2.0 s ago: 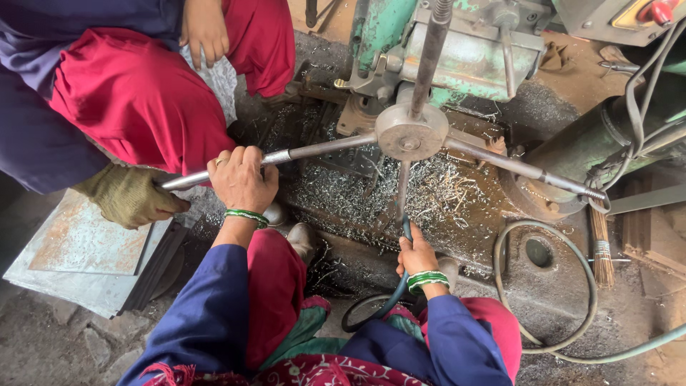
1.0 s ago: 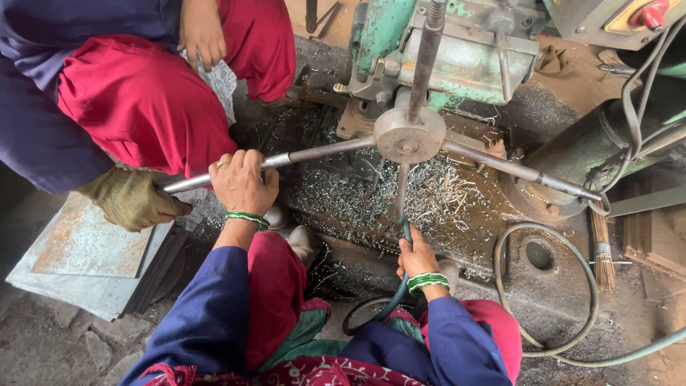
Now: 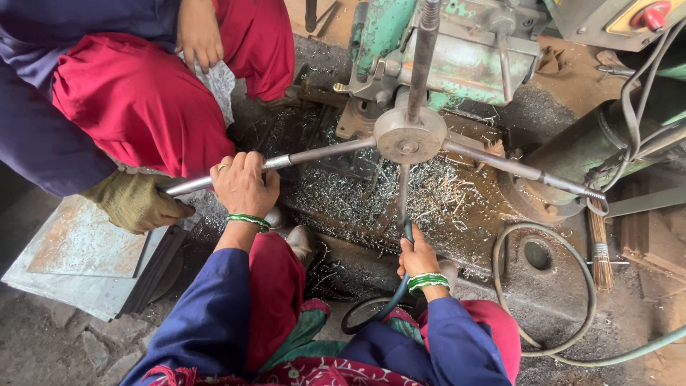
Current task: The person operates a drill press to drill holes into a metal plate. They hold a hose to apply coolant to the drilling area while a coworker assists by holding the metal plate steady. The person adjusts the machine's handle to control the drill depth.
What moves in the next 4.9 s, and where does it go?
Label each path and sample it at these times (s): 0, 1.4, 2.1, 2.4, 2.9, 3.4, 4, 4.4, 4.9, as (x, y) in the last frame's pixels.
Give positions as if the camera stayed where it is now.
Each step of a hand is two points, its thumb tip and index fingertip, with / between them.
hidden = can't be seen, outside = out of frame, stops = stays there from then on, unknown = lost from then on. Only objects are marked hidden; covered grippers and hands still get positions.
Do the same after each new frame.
left hand: (271, 171)/(259, 168) (276, 176)/(264, 173) (276, 177)/(264, 175) (275, 177)/(263, 174) (274, 178)/(263, 175) (275, 179)/(264, 176) (277, 183)/(266, 180) stops
right hand: (402, 242)/(409, 222) (397, 255)/(402, 239) (389, 249)/(395, 230) stops

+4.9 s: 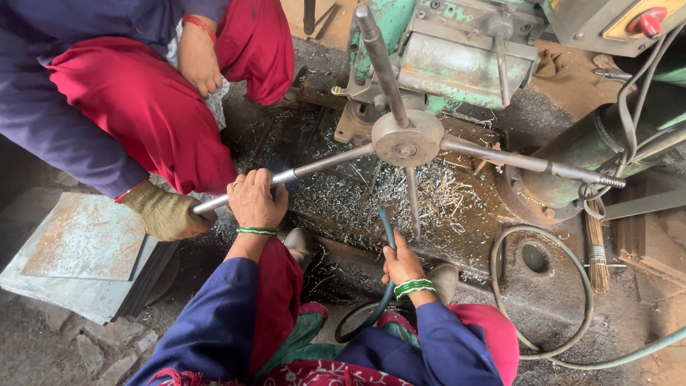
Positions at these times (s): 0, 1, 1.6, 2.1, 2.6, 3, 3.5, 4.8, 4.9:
blue-green coolant hose: (390, 288) (390, 288) (388, 290) (387, 292) (387, 285) (389, 273) hidden (379, 277) (380, 275)
red rotary switch knob: (647, 23) (647, 23) (647, 23) (647, 23) (647, 23) (647, 23) (645, 28) (626, 28) (626, 28)
left hand: (280, 187)/(269, 184) (283, 191)/(273, 190) (288, 195)/(280, 196) (277, 187)/(267, 176) (323, 200)/(321, 169) (474, 182)/(484, 170) (674, 40)/(614, 58) (351, 262)/(343, 256) (343, 275)/(335, 267)
right hand: (385, 249)/(394, 229) (383, 251)/(392, 231) (384, 251)/(391, 231) (380, 256)/(386, 237) (379, 259)/(382, 243) (380, 251)/(385, 237) (387, 253)/(389, 240) (379, 258)/(379, 236) (375, 259)/(378, 235)

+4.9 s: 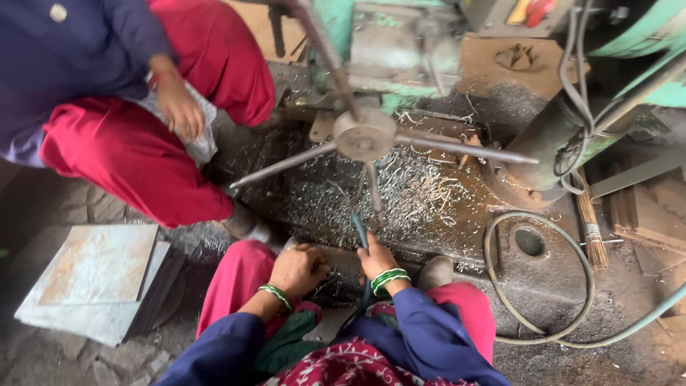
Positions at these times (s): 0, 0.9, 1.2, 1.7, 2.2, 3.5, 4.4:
spoked metal drill feed handle: (364, 135) (364, 135) (364, 135) (364, 135) (364, 132) (393, 132) (395, 132)
blue-green coolant hose: (368, 268) (361, 274) (360, 269) (361, 231) (357, 228) (355, 227) (360, 230)
left hand: (327, 270)/(320, 263) (359, 239)/(354, 219) (360, 240)/(355, 222) (357, 236)/(355, 216) (352, 230)/(352, 211) (354, 227)/(359, 214) (357, 230)/(364, 220)
right hand: (361, 253)/(363, 231) (358, 283)/(366, 254) (363, 286)/(370, 259) (404, 250)/(409, 228) (481, 122)/(497, 107) (460, 126)/(469, 119) (462, 123)/(471, 116)

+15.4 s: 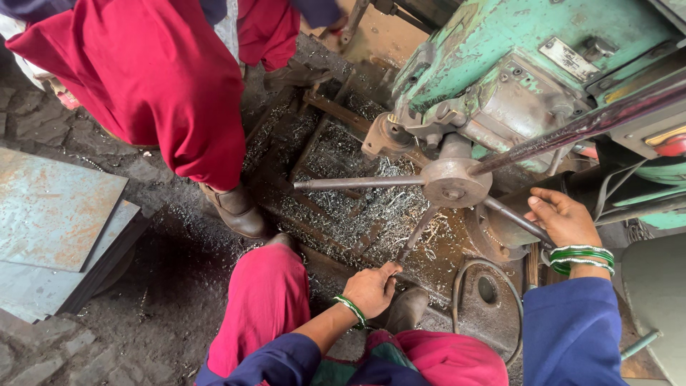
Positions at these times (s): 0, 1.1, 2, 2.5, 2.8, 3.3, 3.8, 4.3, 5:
blue-green coolant hose: (394, 276) (395, 277) (393, 276) (376, 247) (366, 230) (342, 196) stops
left hand: (392, 279)/(398, 268) (392, 281)/(398, 270) (391, 278)/(396, 268) (380, 251)/(384, 239) (369, 230)/(371, 217) (347, 194)/(347, 182) (345, 192)/(346, 180) (345, 193)/(345, 177) (349, 196)/(352, 179)

